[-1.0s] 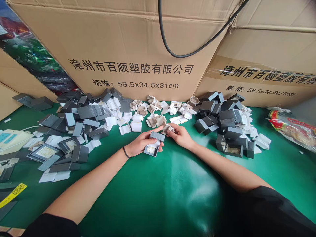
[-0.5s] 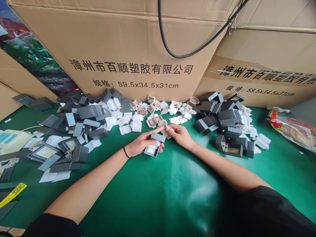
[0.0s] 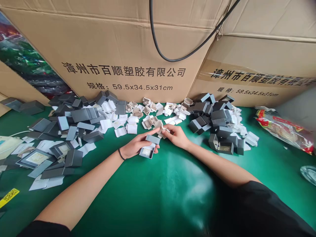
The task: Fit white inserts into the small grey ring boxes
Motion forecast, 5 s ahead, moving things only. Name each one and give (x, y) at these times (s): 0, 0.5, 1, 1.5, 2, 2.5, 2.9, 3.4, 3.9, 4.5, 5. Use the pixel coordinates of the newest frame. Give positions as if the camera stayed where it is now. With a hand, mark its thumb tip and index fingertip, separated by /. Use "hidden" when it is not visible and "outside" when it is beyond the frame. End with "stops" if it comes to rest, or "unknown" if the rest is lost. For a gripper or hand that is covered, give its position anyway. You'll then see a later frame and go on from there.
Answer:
small grey ring box: (149, 147) (149, 141) (149, 139) (144, 143) (130, 132) (137, 135) (138, 137) (134, 134) (134, 137) (125, 132) (126, 132)
white hinged insert with beige underside: (161, 130) (264, 115) (259, 133) stops
white hinged insert: (154, 121) (154, 121) (154, 121) (154, 121) (154, 121) (154, 121) (150, 124) (151, 120) (148, 128) (141, 128) (143, 127)
left hand: (152, 142)/(157, 128) (152, 137)/(158, 132) (151, 135)/(155, 131) (147, 139)/(148, 133) (131, 131)/(134, 123) (133, 131)/(140, 123) (135, 132)/(142, 125) (133, 127)/(139, 125) (135, 130)/(139, 128) (127, 127)/(132, 123) (128, 127)/(133, 123)
right hand: (162, 130)/(161, 130) (263, 119)/(264, 116) (280, 135)/(279, 131) (171, 146)/(172, 155) (153, 126)/(145, 119) (155, 121)/(149, 118) (160, 125)/(150, 123) (156, 120)/(153, 120) (150, 127)/(147, 119) (146, 135)/(144, 124) (147, 133)/(144, 120)

